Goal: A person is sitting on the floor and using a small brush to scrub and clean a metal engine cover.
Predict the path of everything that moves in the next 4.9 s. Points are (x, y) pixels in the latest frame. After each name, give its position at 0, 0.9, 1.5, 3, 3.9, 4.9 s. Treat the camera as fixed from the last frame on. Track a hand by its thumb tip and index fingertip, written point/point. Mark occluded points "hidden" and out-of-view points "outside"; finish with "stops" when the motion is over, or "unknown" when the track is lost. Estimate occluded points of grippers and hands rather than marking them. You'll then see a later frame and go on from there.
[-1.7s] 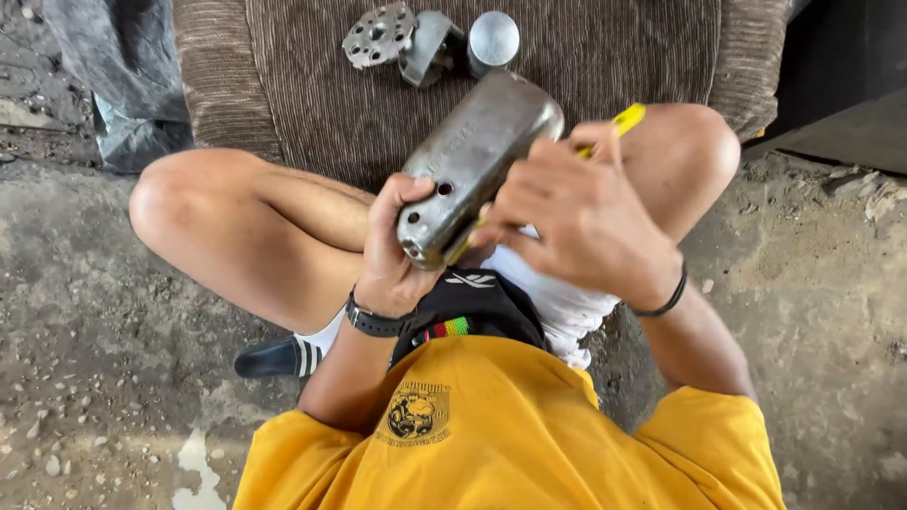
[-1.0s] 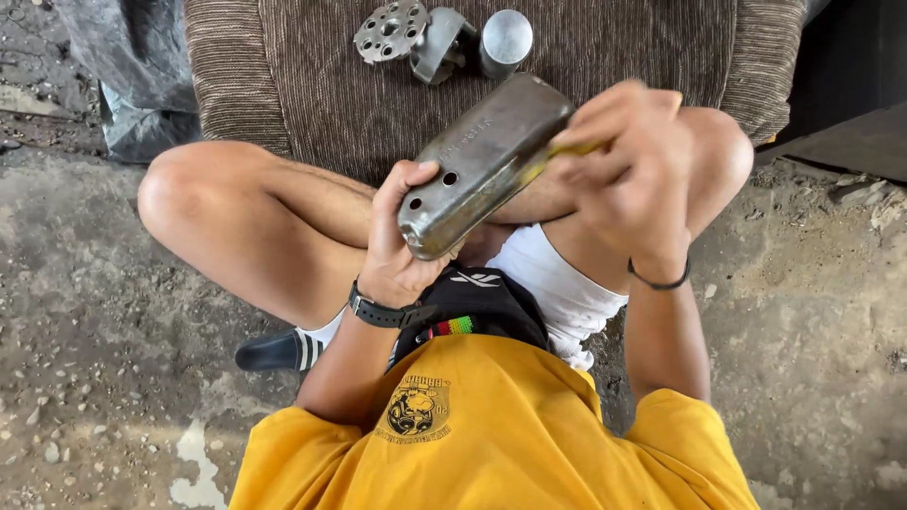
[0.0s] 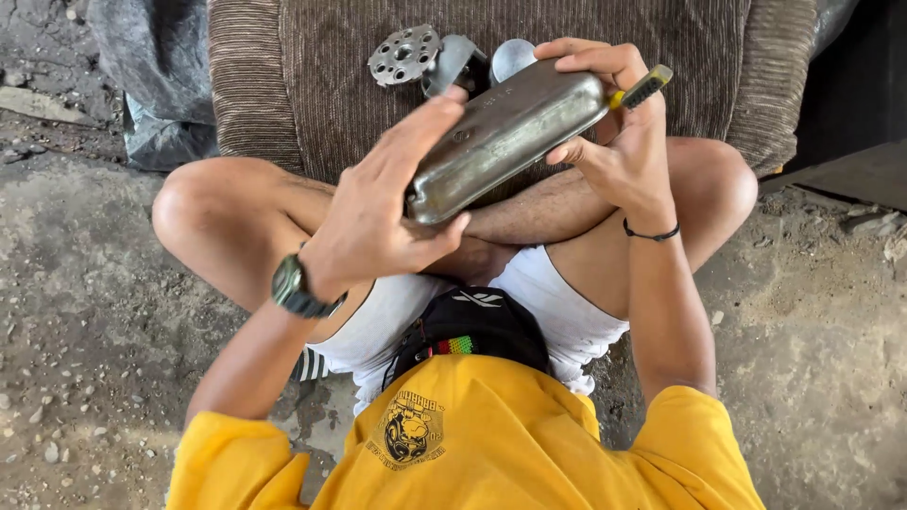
metal engine cover: (506, 140) (483, 153) (443, 134) (435, 139) (444, 148) (444, 158)
small yellow brush: (618, 99) (580, 120) (579, 64) (568, 73) (546, 117) (540, 127)
left hand: (465, 222)/(448, 113) (481, 201)/(471, 126) (446, 153)/(432, 127) (448, 170)/(429, 142) (445, 178)/(436, 151) (455, 185)/(435, 153)
right hand: (539, 172)/(566, 71) (505, 175)/(526, 74) (536, 38)/(566, 72) (514, 75)/(542, 112) (497, 108)/(525, 143) (497, 112)/(522, 145)

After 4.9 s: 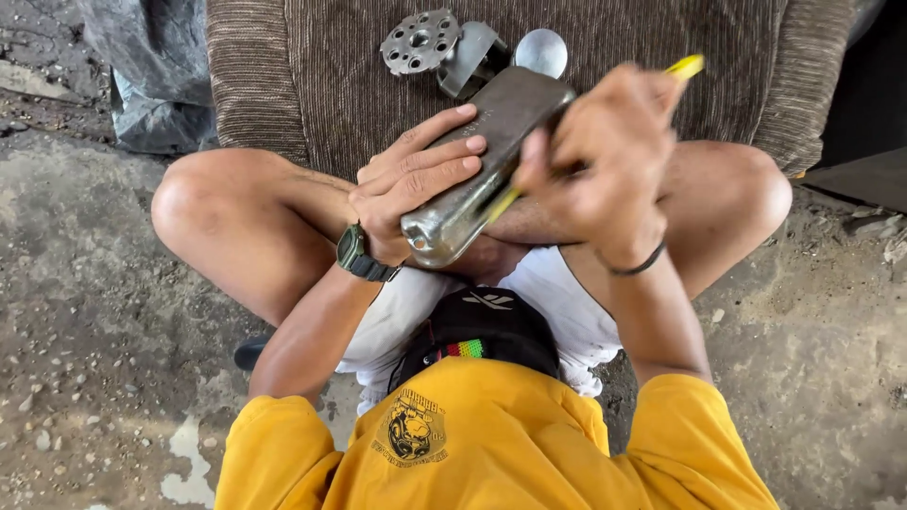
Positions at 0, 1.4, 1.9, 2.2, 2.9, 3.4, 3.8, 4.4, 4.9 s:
small yellow brush: (592, 139) (630, 100) (577, 142) (575, 154) (622, 106) (565, 164) (596, 133) (626, 123) (588, 138)
right hand: (545, 118)/(571, 157) (575, 95)/(598, 133) (534, 131)/(563, 165) (535, 128)/(556, 165) (573, 96)/(594, 131) (514, 147)/(547, 187) (543, 119)/(572, 159) (576, 108)/(599, 150) (532, 131)/(558, 171)

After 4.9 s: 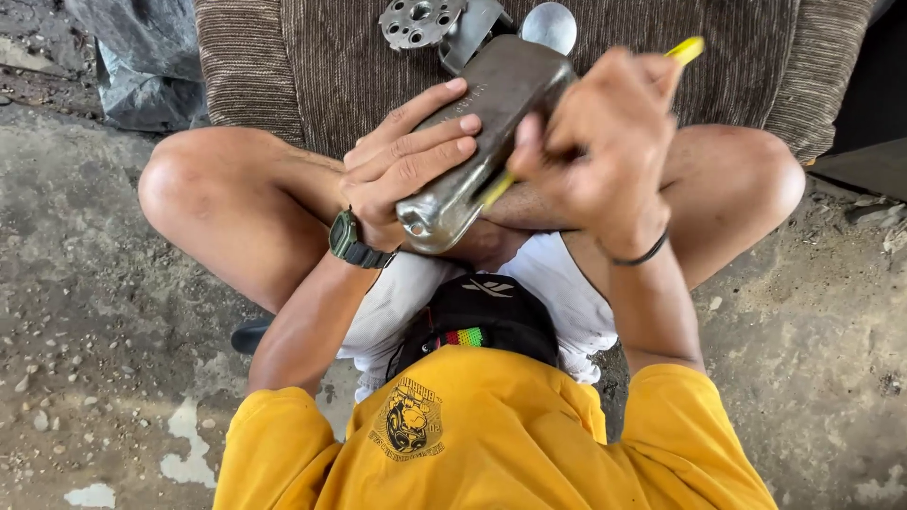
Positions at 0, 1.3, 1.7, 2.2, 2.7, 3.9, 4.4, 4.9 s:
metal engine cover: (483, 142) (484, 142) (479, 140) (478, 135) (483, 136) (448, 117) (446, 118) (468, 130)
small yellow brush: (590, 122) (574, 136) (586, 118) (641, 63) (570, 132) (504, 174) (520, 151) (579, 93)
left hand: (487, 172)/(474, 144) (485, 173)/(479, 143) (476, 169)/(469, 147) (479, 166)/(468, 141) (485, 163)/(472, 136) (446, 131)/(436, 109) (444, 143)/(431, 115) (470, 158)/(462, 133)
right hand: (530, 115)/(558, 157) (526, 117)/(555, 165) (530, 107)/(560, 155) (590, 52)/(616, 100) (535, 108)/(558, 149) (485, 162)/(501, 163) (485, 148)/(513, 153) (503, 140)/(542, 134)

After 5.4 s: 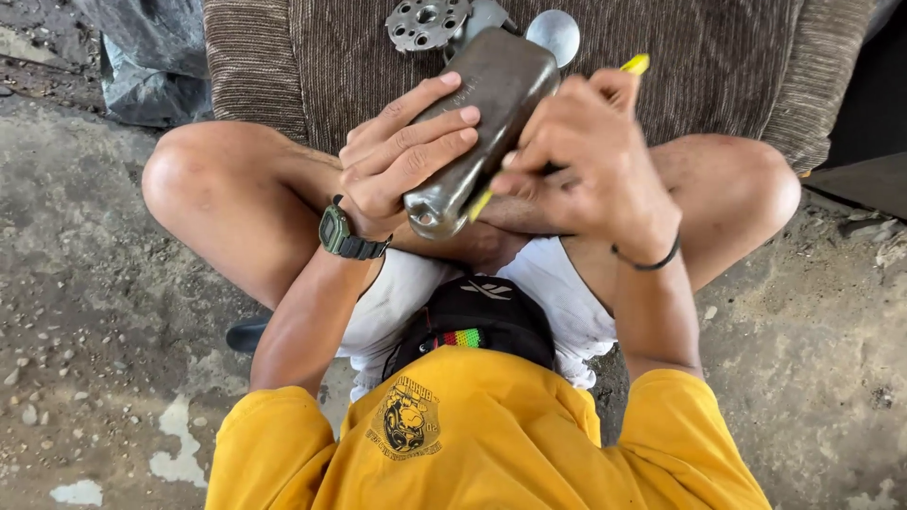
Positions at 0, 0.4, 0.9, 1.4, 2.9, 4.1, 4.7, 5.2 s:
metal engine cover: (480, 129) (476, 128) (477, 132) (472, 131) (457, 126) (472, 116) (525, 90) (504, 165)
small yellow brush: (558, 139) (580, 108) (551, 137) (578, 104) (540, 127) (537, 152) (594, 95) (574, 124)
left hand: (479, 163)/(473, 137) (474, 153)/(469, 128) (481, 157)/(467, 127) (475, 151)/(466, 123) (458, 148)/(445, 121) (469, 157)/(451, 118) (510, 205)/(471, 93) (492, 197)/(484, 151)
right hand: (489, 179)/(526, 172) (499, 152)/(533, 149) (487, 164)/(523, 159) (501, 138)/(536, 135) (493, 131)/(521, 144) (518, 151)/(492, 93) (557, 98)/(555, 121) (545, 140)/(534, 140)

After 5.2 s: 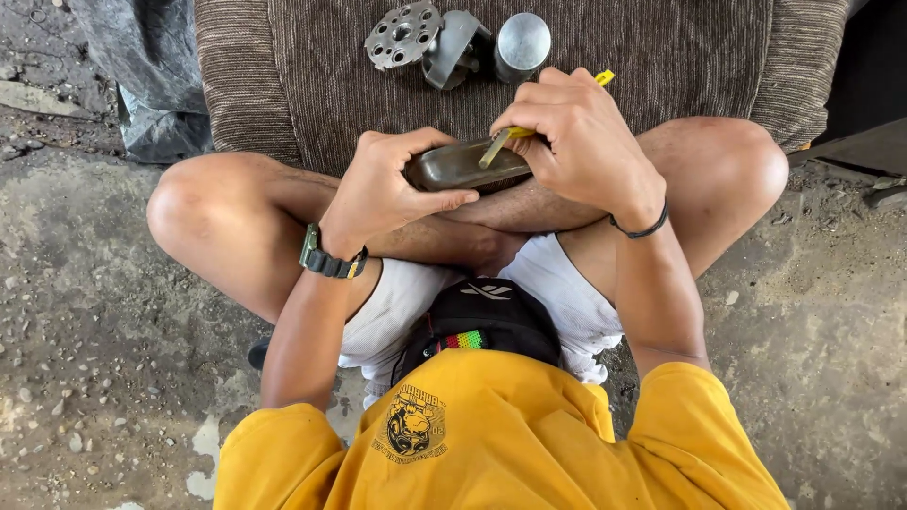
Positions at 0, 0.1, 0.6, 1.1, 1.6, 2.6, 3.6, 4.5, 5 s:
metal engine cover: (479, 166) (478, 168) (455, 90) (441, 91) (459, 110) (471, 137) (471, 124) stops
small yellow brush: (541, 120) (537, 119) (572, 60) (524, 132) (591, 87) (547, 102) (594, 74) (530, 119) (592, 68)
left hand: (471, 197)/(459, 154) (471, 201)/(469, 160) (442, 150)/(433, 144) (441, 163)/(424, 153) (445, 177)/(435, 159) (452, 200)/(446, 175) (450, 191)/(432, 181) (442, 195)/(430, 181) (451, 193)/(438, 177)
right hand: (516, 139)/(505, 139) (508, 138)/(498, 139) (565, 39)/(577, 41) (483, 117)/(484, 113) (520, 93)/(528, 95) (498, 124)/(497, 139) (519, 102)/(527, 117) (488, 142)/(479, 160) (515, 95)/(520, 114)

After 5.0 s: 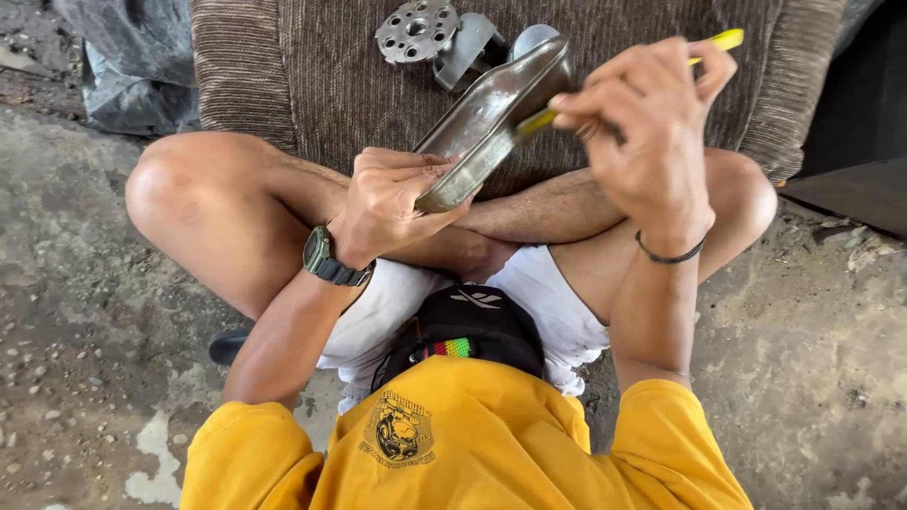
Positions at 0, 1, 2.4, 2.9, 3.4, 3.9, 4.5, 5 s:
small yellow brush: (629, 82) (565, 128) (648, 59) (587, 108) (579, 117) (608, 93) (555, 124) (548, 130)
left hand: (465, 193)/(454, 175) (469, 194)/(456, 180) (465, 195)/(442, 191) (460, 197)/(440, 195) (460, 199)/(445, 187) (465, 191)/(445, 183) (467, 188)/(454, 175) (463, 191)/(454, 167)
right hand: (546, 100)/(549, 121) (520, 142)/(500, 166) (567, 75)/(571, 95) (523, 111)/(531, 138) (519, 131)/(517, 157) (532, 109)/(534, 133) (486, 149)/(484, 167) (487, 153)/(482, 173)

